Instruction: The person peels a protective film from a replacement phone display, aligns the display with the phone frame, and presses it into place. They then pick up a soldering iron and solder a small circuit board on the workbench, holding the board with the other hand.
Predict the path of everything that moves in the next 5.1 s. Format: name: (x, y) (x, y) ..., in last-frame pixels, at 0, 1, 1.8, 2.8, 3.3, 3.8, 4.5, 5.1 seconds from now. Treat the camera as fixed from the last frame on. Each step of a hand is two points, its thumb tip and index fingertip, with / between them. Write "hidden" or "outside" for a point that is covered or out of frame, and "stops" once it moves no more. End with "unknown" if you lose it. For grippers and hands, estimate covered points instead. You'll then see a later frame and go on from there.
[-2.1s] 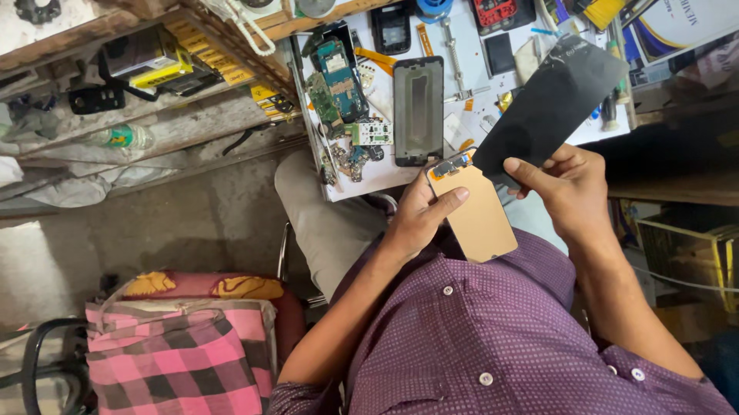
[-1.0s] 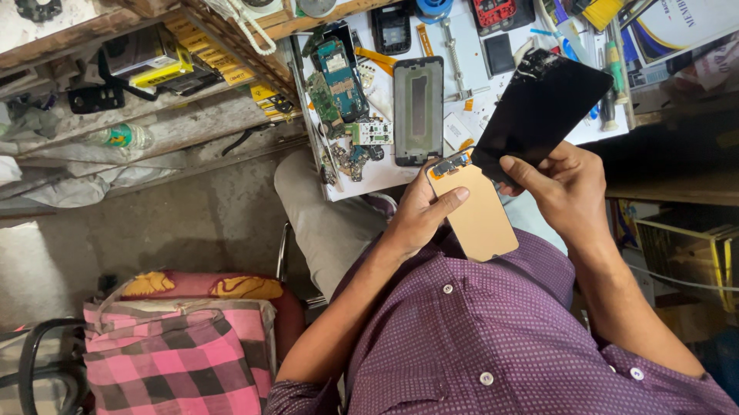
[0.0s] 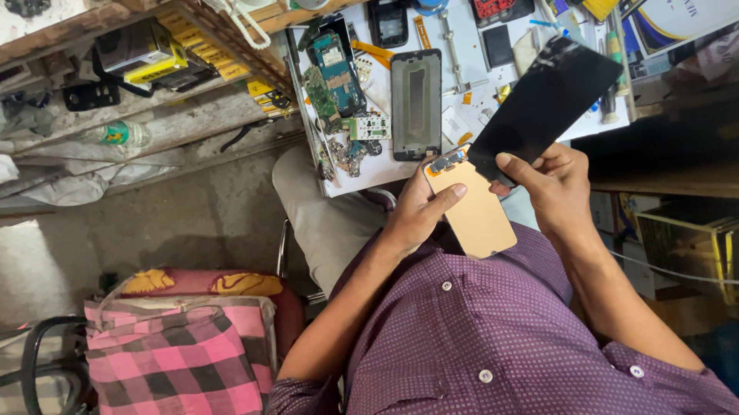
cracked black phone screen: (543, 110) (553, 124) (560, 120) (555, 121) (556, 122) (560, 116) (551, 117) (556, 132)
left hand: (462, 187)/(459, 165) (465, 189)/(457, 160) (468, 191)/(462, 160) (470, 191)/(463, 159) (471, 190)/(465, 160) (472, 189)/(465, 158) (473, 192)/(467, 161) (469, 186)/(461, 149)

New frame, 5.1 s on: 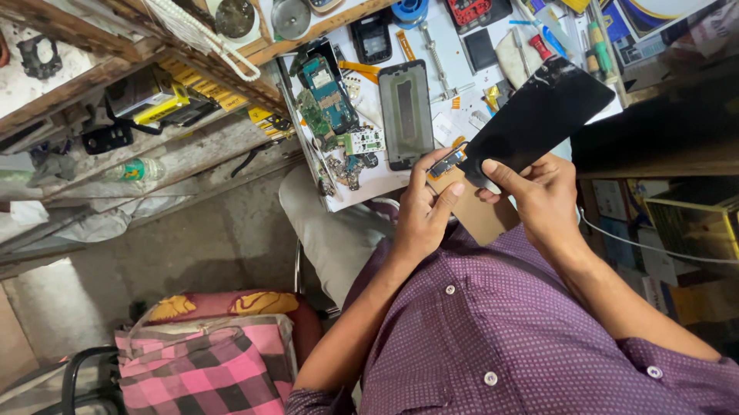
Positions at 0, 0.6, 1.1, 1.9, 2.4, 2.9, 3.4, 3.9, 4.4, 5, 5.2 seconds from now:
gold-backed phone display panel: (473, 202) (473, 202) (470, 205) (468, 211) (467, 211) (467, 199) (467, 201) (469, 207) (447, 166) (481, 159) (455, 156)
cracked black phone screen: (536, 123) (530, 126) (516, 120) (506, 131) (504, 132) (518, 110) (519, 113) (510, 124) (563, 110) (466, 65) (425, 67)
left hand: (459, 185)/(447, 150) (458, 186)/(446, 153) (455, 185)/(442, 152) (450, 187)/(441, 151) (454, 188)/(443, 151) (451, 186)/(439, 148) (453, 186)/(441, 149) (453, 184)/(442, 149) (421, 168)/(401, 137) (445, 178)/(456, 168) (448, 177)/(456, 172)
right hand: (486, 165)/(485, 159) (484, 166)/(483, 163) (477, 170)/(477, 165) (470, 176)/(470, 173) (475, 174)/(477, 177) (484, 159)/(484, 159) (481, 162)/(479, 158) (471, 167)/(470, 166) (511, 157)/(512, 144) (476, 111)/(484, 95) (442, 111)/(445, 96)

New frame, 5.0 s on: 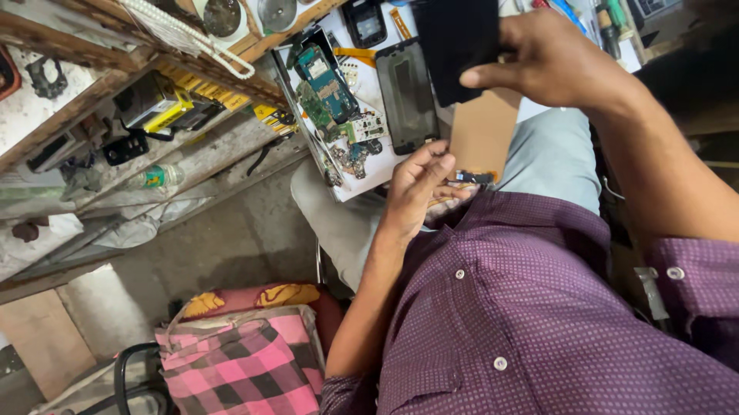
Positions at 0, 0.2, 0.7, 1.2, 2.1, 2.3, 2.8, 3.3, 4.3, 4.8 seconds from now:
gold-backed phone display panel: (484, 133) (456, 132) (378, 100) (385, 101) (389, 103) (388, 105) (389, 106) (408, 105) (402, 87) (389, 109)
cracked black phone screen: (458, 35) (414, 42) (501, 54) (473, 69) (456, 103) (455, 100) (452, 113) (444, 134) (432, 127) (459, 102)
left hand: (448, 157)/(459, 145) (450, 155)/(460, 150) (392, 136)/(398, 120) (398, 144)/(400, 135) (403, 146)/(396, 129) (402, 147)/(394, 129) (402, 145)/(399, 135) (410, 152)/(406, 138) (406, 151)/(405, 143) (395, 149)/(390, 136)
right hand: (473, 83)/(480, 64) (435, 87)/(438, 70) (471, 115)/(473, 105) (455, 140)/(451, 133) (449, 145)/(447, 138) (448, 146)/(446, 139) (447, 150)/(444, 146) (450, 156)/(445, 149) (446, 158)/(441, 150) (441, 154)/(440, 149)

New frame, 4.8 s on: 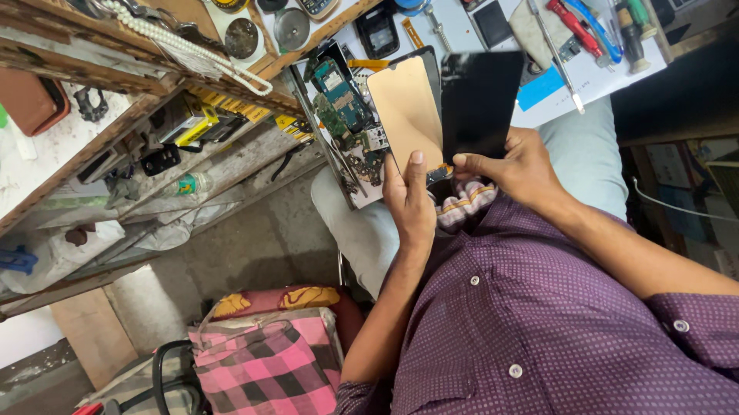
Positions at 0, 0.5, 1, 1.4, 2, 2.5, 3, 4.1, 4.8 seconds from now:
gold-backed phone display panel: (408, 116) (410, 117) (415, 119) (420, 121) (418, 118) (428, 119) (435, 121) (421, 119) (425, 119)
cracked black phone screen: (478, 107) (493, 108) (492, 136) (492, 137) (493, 104) (490, 135) (490, 142) (484, 127) (490, 127)
left hand: (414, 156)/(410, 143) (415, 156)/(415, 144) (417, 157)/(415, 145) (424, 158)/(427, 148) (421, 156)/(422, 145) (427, 156)/(426, 141) (431, 158)/(430, 145) (422, 156)/(420, 141) (426, 155)/(424, 140)
right hand: (461, 159)/(460, 154) (463, 165)/(459, 160) (460, 170)/(456, 163) (458, 174)/(456, 167) (469, 166)/(464, 165) (466, 171)/(460, 166) (459, 177)/(457, 173) (464, 171)/(459, 171) (460, 172)/(457, 164)

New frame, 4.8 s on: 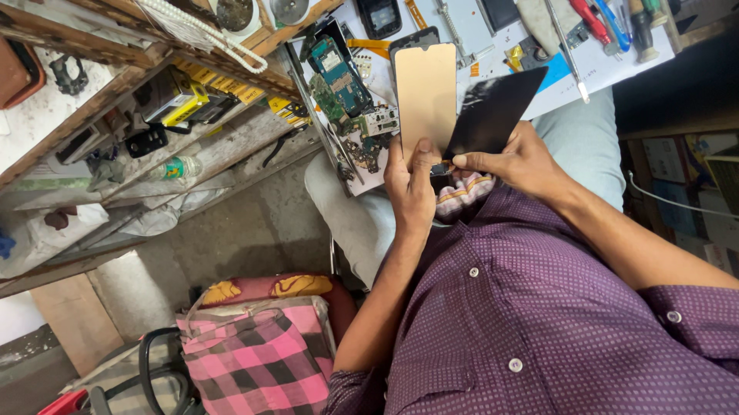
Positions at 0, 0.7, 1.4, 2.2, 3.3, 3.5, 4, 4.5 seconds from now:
gold-backed phone display panel: (426, 105) (422, 102) (398, 101) (409, 103) (410, 108) (409, 108) (410, 98) (391, 80)
cracked black phone screen: (493, 115) (495, 98) (456, 81) (470, 71) (455, 114) (453, 110) (477, 85) (467, 103)
left hand: (427, 142)/(424, 127) (420, 139)/(418, 122) (418, 140)/(411, 131) (417, 141)/(415, 123) (410, 142)/(416, 120) stops
right hand: (461, 162)/(457, 153) (471, 156)/(464, 157) (460, 148)/(461, 136) (481, 119)/(482, 108) (468, 140)/(474, 137) (466, 137)/(473, 139) (484, 122)/(488, 98) (509, 114)/(503, 78)

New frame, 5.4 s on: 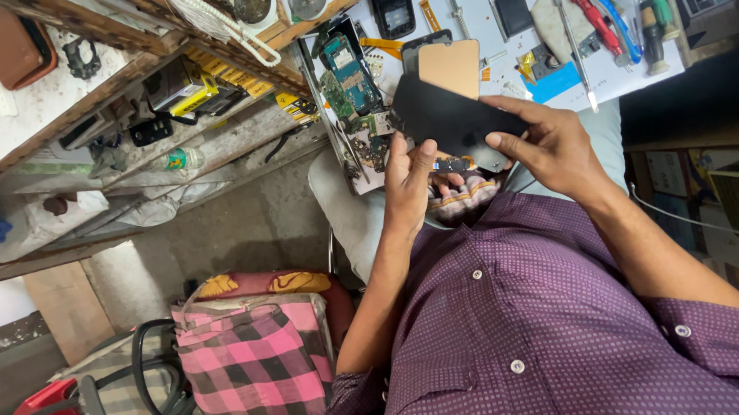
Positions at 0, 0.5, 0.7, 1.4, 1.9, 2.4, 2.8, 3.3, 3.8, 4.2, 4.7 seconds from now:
gold-backed phone display panel: (448, 81) (451, 76) (445, 59) (415, 99) (415, 94) (423, 94) (429, 95) (429, 96) (430, 99) (431, 106) (422, 108)
cracked black phone screen: (458, 121) (452, 122) (461, 109) (579, 32) (572, 36) stops
left hand: (428, 144)/(428, 129) (426, 144)/(438, 145) (422, 143)/(431, 129) (411, 139)/(412, 123) (417, 142)/(410, 122) (423, 142)/(414, 123) (428, 144)/(421, 123) (429, 143)/(430, 121) (429, 147)/(427, 124) (434, 147)/(431, 137) (426, 143)/(422, 135)
right hand: (491, 142)/(483, 105) (492, 135)/(488, 102) (498, 125)/(500, 88) (589, 58)/(622, 34) (482, 145)/(478, 126) (469, 151)/(464, 136) (473, 152)/(474, 145) (475, 151)/(477, 145) (470, 161)/(467, 146) (470, 167)/(468, 157) (479, 165)/(471, 161)

